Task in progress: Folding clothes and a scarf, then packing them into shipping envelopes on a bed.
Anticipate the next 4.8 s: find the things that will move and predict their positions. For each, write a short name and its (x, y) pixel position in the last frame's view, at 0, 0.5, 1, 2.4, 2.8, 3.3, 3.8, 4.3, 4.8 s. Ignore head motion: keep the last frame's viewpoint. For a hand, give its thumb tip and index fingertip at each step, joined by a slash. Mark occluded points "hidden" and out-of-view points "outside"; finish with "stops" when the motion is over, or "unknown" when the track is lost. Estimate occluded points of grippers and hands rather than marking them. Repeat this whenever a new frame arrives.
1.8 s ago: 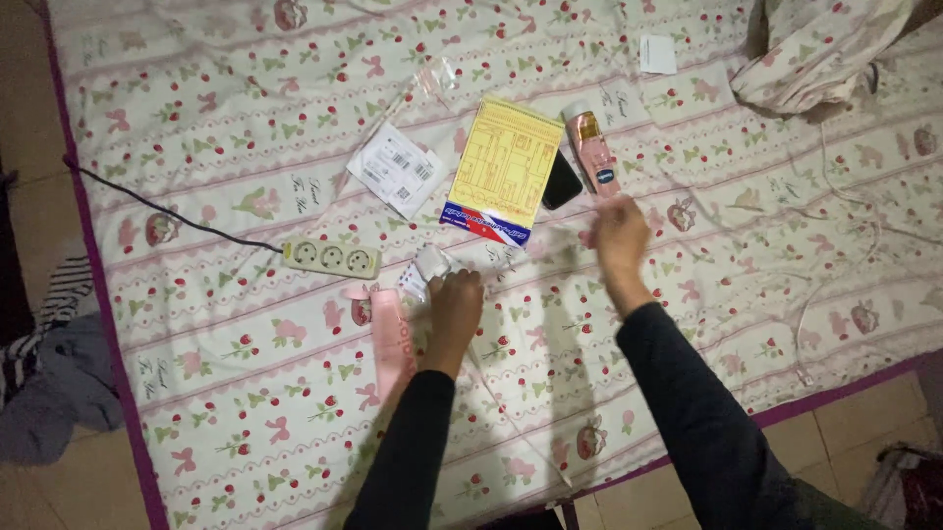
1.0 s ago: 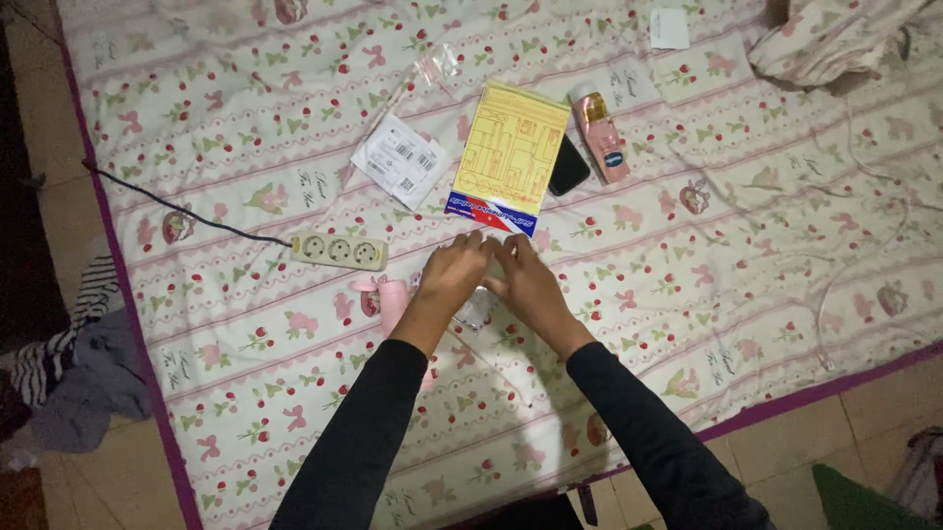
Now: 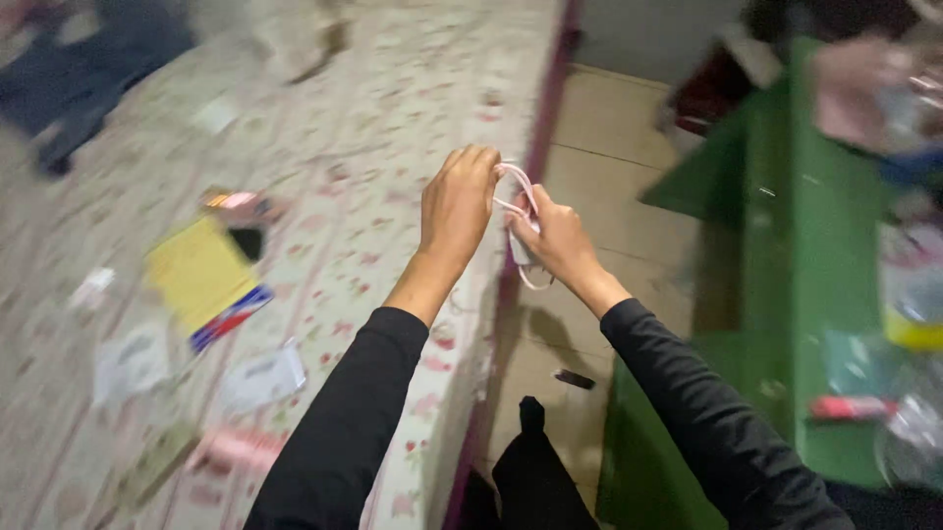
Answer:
white charger with pink cable: (522, 236) (857, 296) (932, 443) outside outside stops
pink lotion tube: (240, 450) (240, 450) (240, 450) (240, 450) (240, 450) (240, 450) (240, 450) (240, 450) (268, 444)
left hand: (501, 171)/(494, 161) (926, 196)/(930, 182) (913, 365)/(931, 346) (928, 409)/(930, 398) (857, 376)/(855, 375) (793, 293)/(794, 290) (447, 322)/(441, 302) (245, 467)/(246, 460) (245, 451)/(225, 463)
right hand: (509, 215)/(525, 206) (838, 257)/(847, 245) outside outside (924, 379)/outside (835, 293)/(849, 294) (527, 270)/(529, 262) (273, 376)/(275, 370) (248, 440)/(251, 408)

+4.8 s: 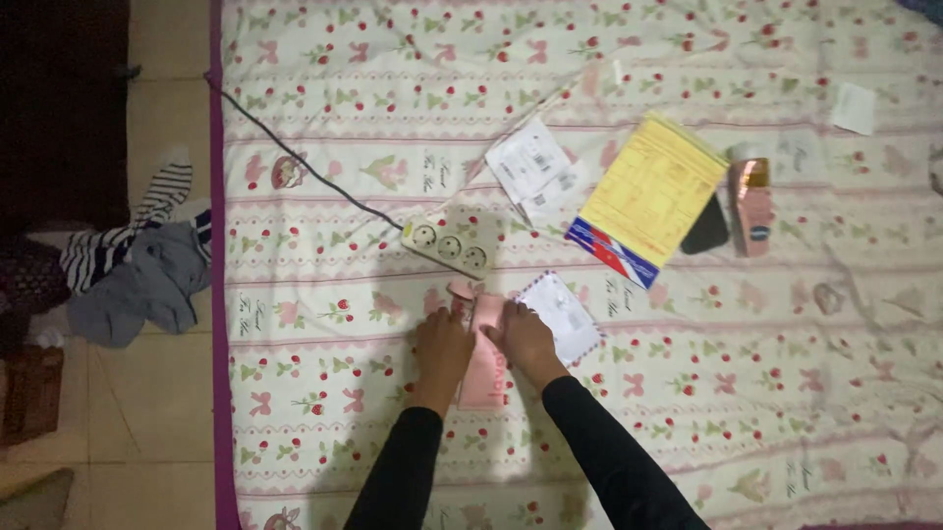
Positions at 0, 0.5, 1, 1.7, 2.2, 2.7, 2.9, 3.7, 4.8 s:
pink lotion tube: (485, 353) (479, 354) (480, 366) (660, 371) outside outside outside outside outside
left hand: (473, 334)/(454, 313) (479, 324)/(461, 286) (474, 318)/(475, 295) (596, 397)/(563, 364) outside outside outside outside outside
right hand: (483, 330)/(510, 310) (469, 336)/(485, 303) (466, 345)/(481, 313) (648, 408)/(680, 373) outside outside outside outside outside

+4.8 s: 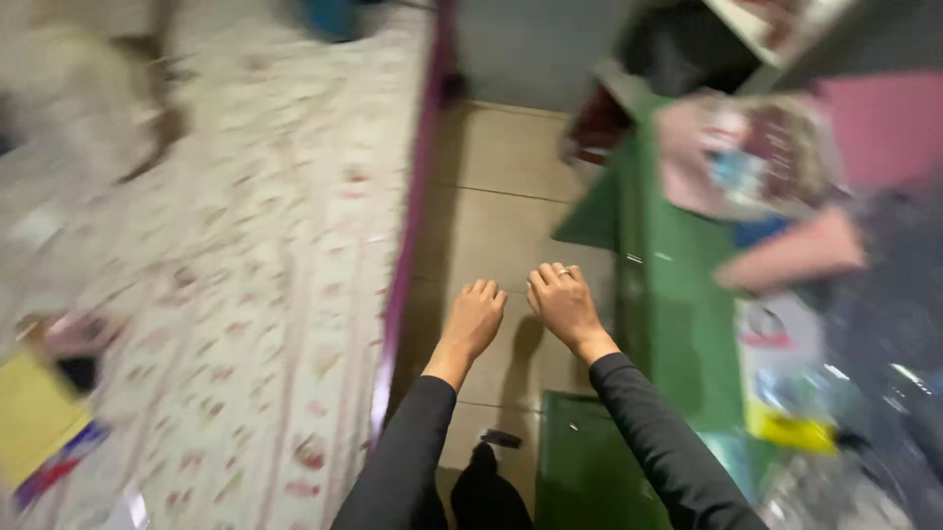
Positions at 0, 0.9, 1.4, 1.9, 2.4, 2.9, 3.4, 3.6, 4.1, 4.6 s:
white packet with shipping label: outside outside outside outside outside (110, 527) stops
small clear zip bag: outside outside outside outside outside outside outside outside outside (34, 512)
left hand: (496, 304)/(498, 301) outside outside outside outside outside (10, 529)/outside outside outside outside
right hand: (528, 288)/(535, 284) (150, 440)/(136, 440) outside (37, 525)/outside (91, 529)/(63, 524) outside outside outside outside (65, 502)/(69, 491)

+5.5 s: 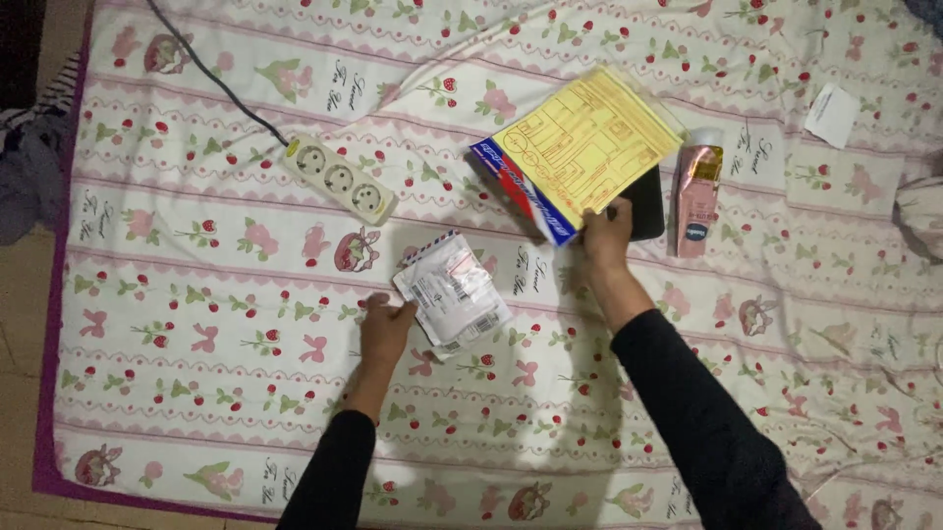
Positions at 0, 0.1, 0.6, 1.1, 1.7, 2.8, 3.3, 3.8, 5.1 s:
striped airmail envelope: (439, 246) (439, 244) (449, 242) (455, 222) (542, 243) (603, 172) (639, 223) (784, 417) outside
white packet with shipping label: (454, 299) (454, 299) (462, 299) (463, 278) (550, 292) (609, 218) (633, 284) (753, 493) outside
small clear zip bag: (464, 274) (464, 273) (478, 278) (489, 258) hidden hidden hidden hidden hidden
yellow and blue flat package: (576, 152) (569, 163) (558, 267) (562, 267) (554, 255) (615, 186) (652, 255) (795, 490) outside
left hand: (414, 305)/(389, 298) (428, 303)/(407, 300) (437, 301)/(428, 309) (430, 274)/(428, 271) (521, 288)/(497, 281) (573, 226)/(555, 203) (597, 279)/(579, 253) (712, 444)/(705, 391) outside
right hand: (587, 212)/(601, 204) (604, 213)/(613, 201) (538, 305)/(540, 297) (485, 266)/(506, 283) (587, 279)/(612, 272) (637, 217)/(642, 224) (671, 283)/(660, 280) (785, 518)/(767, 489) outside

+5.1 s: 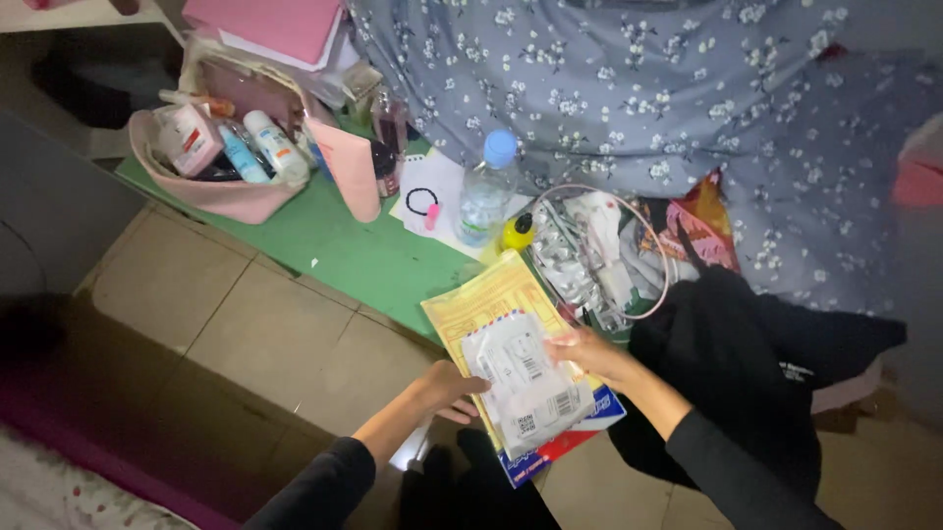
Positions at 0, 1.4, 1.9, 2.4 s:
striped airmail envelope: (498, 322) (397, 241) (396, 251) hidden
white packet with shipping label: (526, 383) (419, 265) (415, 275) (419, 276)
yellow and blue flat package: (513, 358) (397, 253) (396, 259) (381, 263)
left hand: (487, 387)/(486, 386) (420, 291)/(422, 292) (414, 309)/(401, 319) (287, 366)/(285, 355)
right hand: (547, 350)/(541, 353) (424, 297)/(408, 249) (429, 283)/(423, 256) (288, 340)/(295, 330)

